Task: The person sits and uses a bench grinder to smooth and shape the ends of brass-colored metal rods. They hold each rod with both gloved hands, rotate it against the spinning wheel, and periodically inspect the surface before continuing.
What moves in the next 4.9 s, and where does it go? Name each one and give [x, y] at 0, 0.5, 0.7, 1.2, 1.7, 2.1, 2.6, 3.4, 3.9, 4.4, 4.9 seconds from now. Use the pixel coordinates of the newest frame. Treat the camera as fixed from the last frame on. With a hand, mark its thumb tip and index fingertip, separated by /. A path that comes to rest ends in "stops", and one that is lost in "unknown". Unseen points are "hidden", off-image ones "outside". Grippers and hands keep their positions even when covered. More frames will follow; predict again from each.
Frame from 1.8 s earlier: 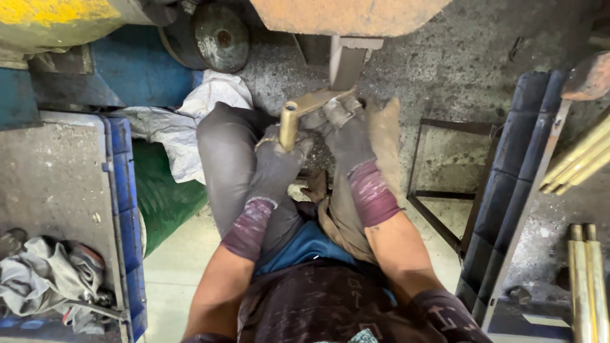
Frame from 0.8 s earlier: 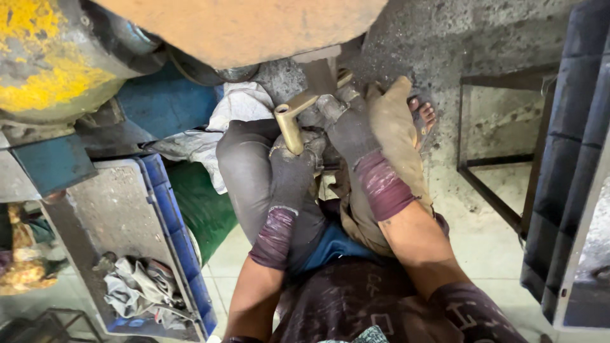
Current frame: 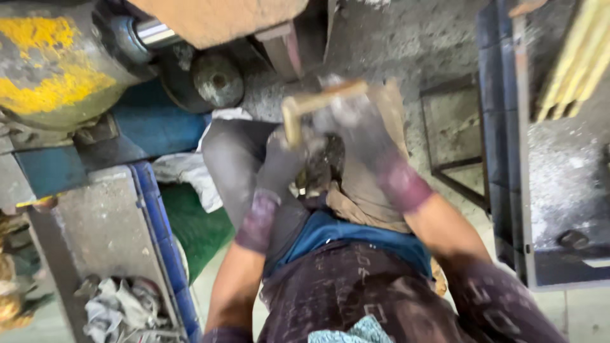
brass rod with flat arm: [300, 105] [329, 209] [326, 208] [326, 193] [318, 145] [305, 102] [290, 98] [295, 96] [278, 95] [292, 95] [292, 97]
left hand: [319, 145]/[307, 138] [318, 195]/[308, 180] [316, 199]/[307, 184] [319, 193]/[314, 178] [314, 148]/[318, 139] [310, 119]/[310, 115] [308, 121]/[306, 124] [298, 116]/[294, 123] [289, 115]/[287, 122] [296, 117]/[292, 123] [291, 120]/[291, 125]
right hand: [338, 105]/[331, 92] [374, 208]/[383, 167] [390, 217]/[398, 172] [376, 207]/[377, 165] [359, 169]/[359, 138] [335, 108]/[339, 90] [328, 76]/[316, 73] [355, 82]/[345, 86] [324, 84]/[324, 83] [340, 80]/[341, 89] [359, 85]/[350, 87]

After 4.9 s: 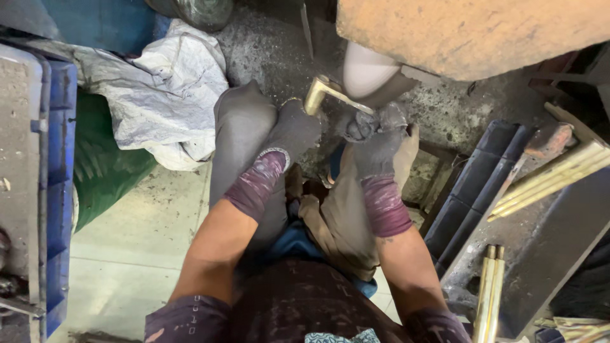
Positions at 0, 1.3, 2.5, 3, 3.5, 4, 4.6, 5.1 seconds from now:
brass rod with flat arm: [324, 89] [421, 270] [359, 109] [348, 99] [351, 94] [384, 213] [399, 254] [370, 162]
reddish polishing compound block: [549, 141] [549, 141] [549, 141] [549, 141] [549, 141] [549, 141] [549, 141] [579, 123]
left hand: [318, 118]/[309, 118] [413, 239]/[428, 225] [373, 135]/[356, 137] [363, 127]/[342, 134] [359, 123]/[340, 125] [385, 250]/[382, 222] [397, 269]/[403, 256] [365, 192]/[363, 163]
right hand: [390, 118]/[382, 114] outside/[402, 314] [429, 122]/[411, 109] [412, 108]/[395, 105] [411, 99]/[397, 97] [429, 175]/[420, 162] [485, 229]/[462, 214] [568, 139]/[576, 147]

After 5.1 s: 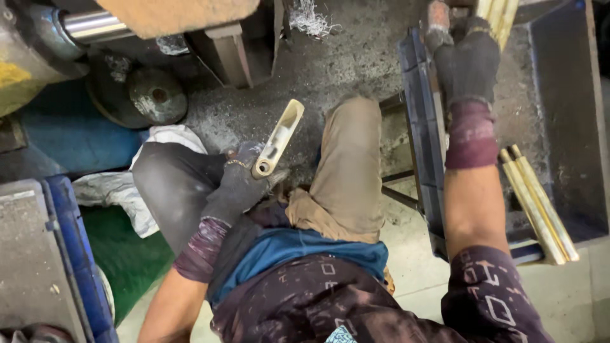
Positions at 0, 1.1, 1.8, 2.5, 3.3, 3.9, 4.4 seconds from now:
brass rod with flat arm: [274, 148] [248, 115] [252, 121] [253, 123] [263, 113] [258, 147] [280, 118]
reddish polishing compound block: [437, 16] [244, 111] [288, 82] [443, 13] [451, 17] stops
left hand: [285, 175]/[271, 152] [253, 140]/[244, 135] [262, 141]/[250, 124] [261, 153]/[257, 147] [277, 149]/[269, 138] [306, 173]/[278, 162] [286, 212]/[245, 175]
right hand: [436, 33]/[456, 35] [227, 127]/[242, 120] [300, 76]/[285, 64] [438, 13]/[455, 17] [403, 149]/[349, 105] [305, 145]/[307, 129] [316, 126]/[313, 115]

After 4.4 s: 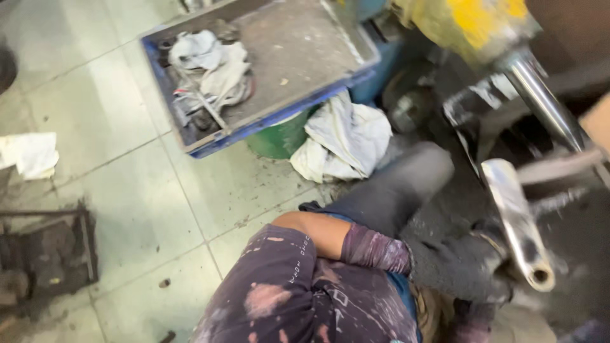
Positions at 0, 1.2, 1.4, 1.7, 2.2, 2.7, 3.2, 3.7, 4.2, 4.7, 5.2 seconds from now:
brass rod with flat arm: [522, 238] [541, 317] [543, 305] [523, 284] [508, 267] [508, 256] [501, 251] [521, 267] [517, 262] [506, 254] [516, 264]
left hand: [508, 295]/[523, 246] [552, 266]/[587, 254] [550, 249]/[583, 249] [529, 227]/[542, 230] [483, 212]/[486, 213] [483, 207]/[483, 208] [465, 204]/[470, 202] [507, 209]/[501, 205] [505, 206]/[502, 206] [481, 203]/[481, 203] [501, 212]/[499, 214]
right hand: [484, 258]/[489, 250] [477, 299]/[502, 287] [482, 297]/[505, 290] [468, 284]/[482, 286] [462, 264]/[467, 263] [462, 259]/[468, 258] [469, 257]/[472, 257] [464, 263]/[471, 262] [456, 261]/[461, 259] [459, 255]/[463, 253] [461, 263]/[466, 262]

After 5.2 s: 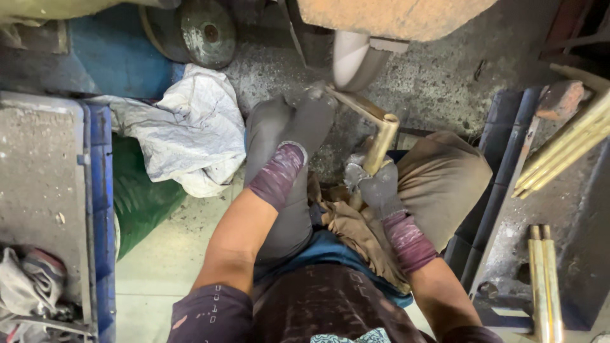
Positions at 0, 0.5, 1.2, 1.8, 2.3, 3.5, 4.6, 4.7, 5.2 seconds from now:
brass rod with flat arm: [383, 126] [388, 132] [379, 125] [369, 112] [388, 242] [434, 270] [350, 115] [348, 112] [346, 102]
left hand: [331, 100]/[334, 96] [333, 107]/[334, 104] [328, 108]/[331, 104] [324, 91]/[328, 97] [346, 214]/[358, 194] [422, 265]/[451, 238] [308, 162]/[304, 139] [309, 156]/[304, 133] [320, 117]/[311, 95]
right hand: [351, 167]/[354, 160] [350, 171]/[351, 166] [345, 166]/[346, 160] [344, 161]/[347, 162] [370, 215]/[372, 194] [431, 241]/[397, 207] [335, 131]/[332, 120] [332, 126]/[328, 118] [330, 126]/[327, 119]

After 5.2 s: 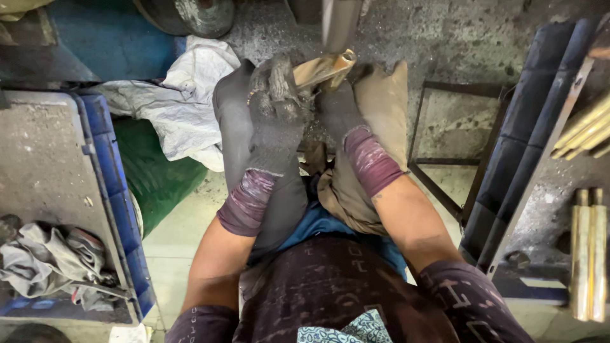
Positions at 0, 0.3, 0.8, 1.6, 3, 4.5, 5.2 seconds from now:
brass rod with flat arm: [332, 68] [333, 66] [339, 60] [345, 58] [346, 62] [342, 203] [367, 234]
left hand: [296, 90]/[278, 67] [301, 84]/[282, 55] [306, 80]/[285, 52] [296, 81]/[273, 52] [299, 64]/[274, 30] [302, 216]/[280, 200] [327, 207]/[337, 178]
right hand: [324, 96]/[321, 88] [324, 85]/[320, 86] [327, 94]/[332, 87] [324, 101]/[335, 90] [324, 91]/[330, 89] [339, 196]/[343, 172] [346, 227]/[353, 198]

